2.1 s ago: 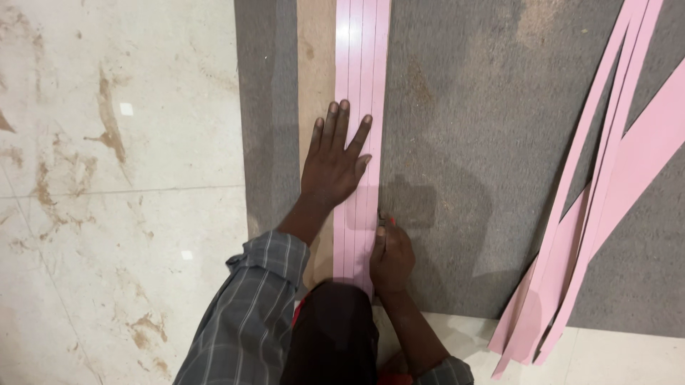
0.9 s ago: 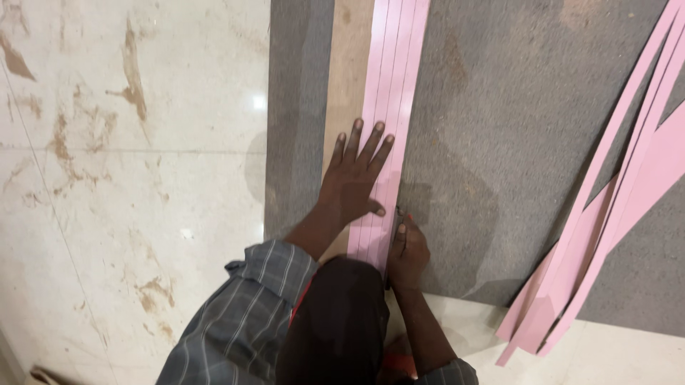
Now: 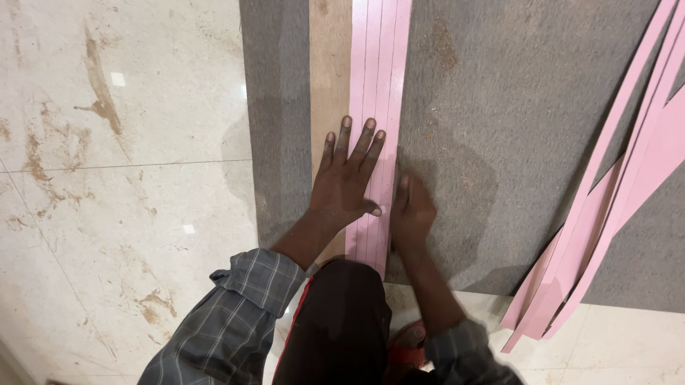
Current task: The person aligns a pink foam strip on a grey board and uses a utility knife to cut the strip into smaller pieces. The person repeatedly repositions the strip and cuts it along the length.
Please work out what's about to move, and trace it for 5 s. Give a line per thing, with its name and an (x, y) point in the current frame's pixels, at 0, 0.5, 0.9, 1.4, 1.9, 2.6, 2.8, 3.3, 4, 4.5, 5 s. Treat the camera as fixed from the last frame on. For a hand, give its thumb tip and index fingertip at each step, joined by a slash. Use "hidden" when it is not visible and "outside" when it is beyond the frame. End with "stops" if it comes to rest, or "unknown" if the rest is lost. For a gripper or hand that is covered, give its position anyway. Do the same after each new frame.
small metal hand plane: (397, 203) (407, 124) (403, 143) (439, 184) (434, 184) (438, 163) (437, 162) (436, 163) (435, 183) stops
long pink strip with ruled lines: (376, 120) (376, 120) (376, 120) (400, 62) (417, 29) outside outside outside (384, 134) stops
left hand: (382, 217)/(381, 132) (382, 88)/(354, 29) (382, 58)/(362, 7) (415, 66)/outside (416, 62)/outside (420, 49)/outside (416, 46)/outside (414, 51)/outside (377, 156)/(368, 118) (375, 165)/(374, 132) (383, 167)/(376, 128)
right hand: (405, 178)/(406, 170) (418, 86)/(421, 72) (410, 115)/(407, 120) (458, 145)/(456, 132) (456, 159)/(456, 149) (454, 149)/(453, 141) (453, 148)/(453, 140) (451, 152)/(454, 142) (457, 160)/(454, 151) stops

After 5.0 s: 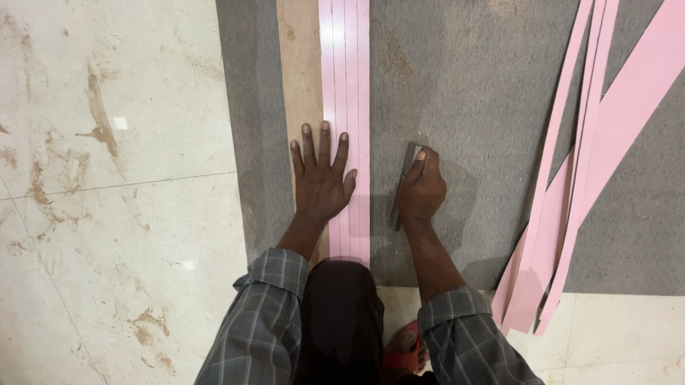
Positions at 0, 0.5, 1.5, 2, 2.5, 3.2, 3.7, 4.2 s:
small metal hand plane: (404, 182) (374, 219) (375, 174) (373, 117) (376, 149) (374, 21) (372, 137) outside
left hand: (355, 167)/(344, 132) (358, 79)/(346, 40) (353, 77)/(344, 40) (356, 80)/(344, 37) (357, 177)/(343, 88) (356, 171)/(345, 85) (352, 121)/(343, 12) (350, 100)/(343, 1)
right hand: (422, 156)/(420, 150) (381, 198)/(381, 190) (381, 136)/(386, 129) (383, 81)/(382, 80) (382, 115)/(386, 111) outside (375, 99)/(380, 95) outside

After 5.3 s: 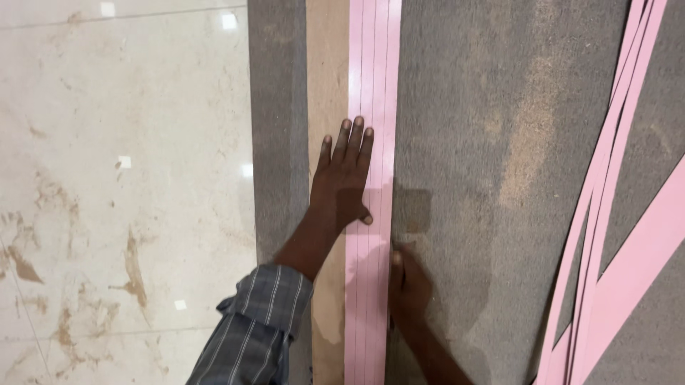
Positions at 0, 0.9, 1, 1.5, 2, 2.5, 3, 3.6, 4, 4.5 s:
small metal hand plane: (393, 283) (397, 194) (401, 105) (396, 264) (399, 146) (404, 14) (411, 157) (412, 149) (411, 143) (405, 160)
left hand: (370, 223)/(367, 129) (371, 177)/(373, 78) (371, 176)/(373, 77) (370, 184)/(374, 81) (372, 183)/(372, 84) (373, 182)/(371, 83) (371, 184)/(373, 83) (371, 182)/(373, 86) (377, 181)/(373, 93) (384, 15)/outside
right hand: (396, 243)/(397, 233) (404, 161)/(401, 160) (406, 65)/(404, 72) (402, 227)/(406, 215) (406, 111)/(409, 109) outside (418, 133)/(414, 128) (416, 124)/(414, 124) (413, 123)/(415, 121) (414, 135)/(414, 136)

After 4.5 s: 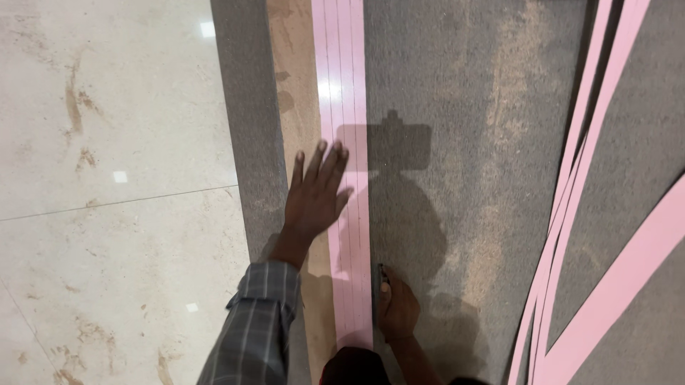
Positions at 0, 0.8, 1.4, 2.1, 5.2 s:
small metal hand plane: (379, 297) (373, 271) (372, 156) (372, 95) outside
left hand: (354, 193)/(346, 153) (354, 172)/(347, 139) (354, 171)/(350, 141) (353, 177)/(350, 144) (346, 37)/outside
right hand: (385, 281)/(387, 267) (376, 241)/(376, 232) (375, 123)/(374, 124) (373, 36)/(373, 53) outside

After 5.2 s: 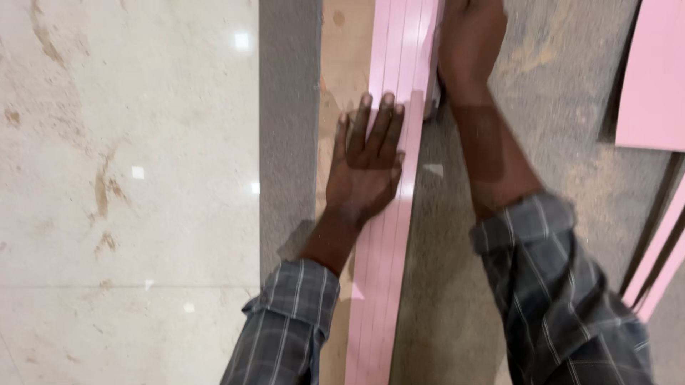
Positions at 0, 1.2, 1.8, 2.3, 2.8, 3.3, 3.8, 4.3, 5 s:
small metal hand plane: (436, 59) (431, 110) outside (408, 245) (436, 32) (435, 74) (436, 77) (438, 77) (434, 84)
left hand: (400, 151)/(398, 106) (401, 150)/(399, 106) (394, 151)/(388, 118) (392, 169)/(396, 119) (395, 160)/(392, 113) (397, 162)/(392, 120) (388, 61)/(382, 8) (395, 41)/outside (391, 44)/outside
right hand: outside/(447, 28) (455, 37)/(448, 38) outside/(396, 374) unknown

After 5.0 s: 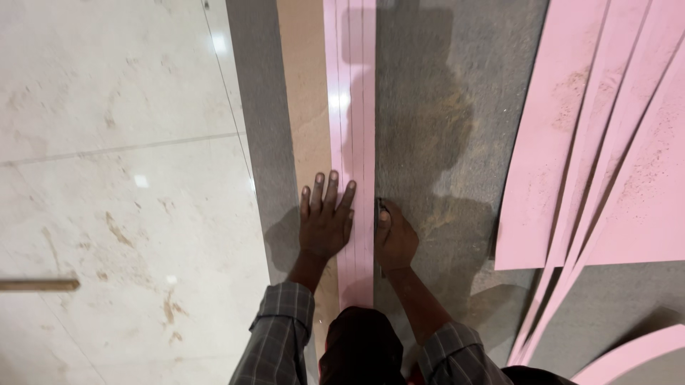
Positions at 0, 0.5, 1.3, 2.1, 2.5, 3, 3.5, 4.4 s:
small metal hand plane: (379, 233) (378, 235) (379, 82) (380, 86) (378, 261) (380, 109) (384, 157) (385, 62)
left hand: (349, 208)/(351, 183) (353, 181)/(362, 153) (359, 161)/(357, 127) (360, 163)/(356, 129) (361, 164)/(356, 130) (361, 166)/(357, 130) (361, 172)/(358, 136) (358, 51)/outside
right hand: (385, 214)/(385, 203) (386, 211)/(386, 199) (387, 37)/(388, 36) (391, 37)/(386, 45) (380, 234)/(383, 223) (387, 68)/(385, 67) (390, 118)/(393, 116) (394, 20)/(392, 25)

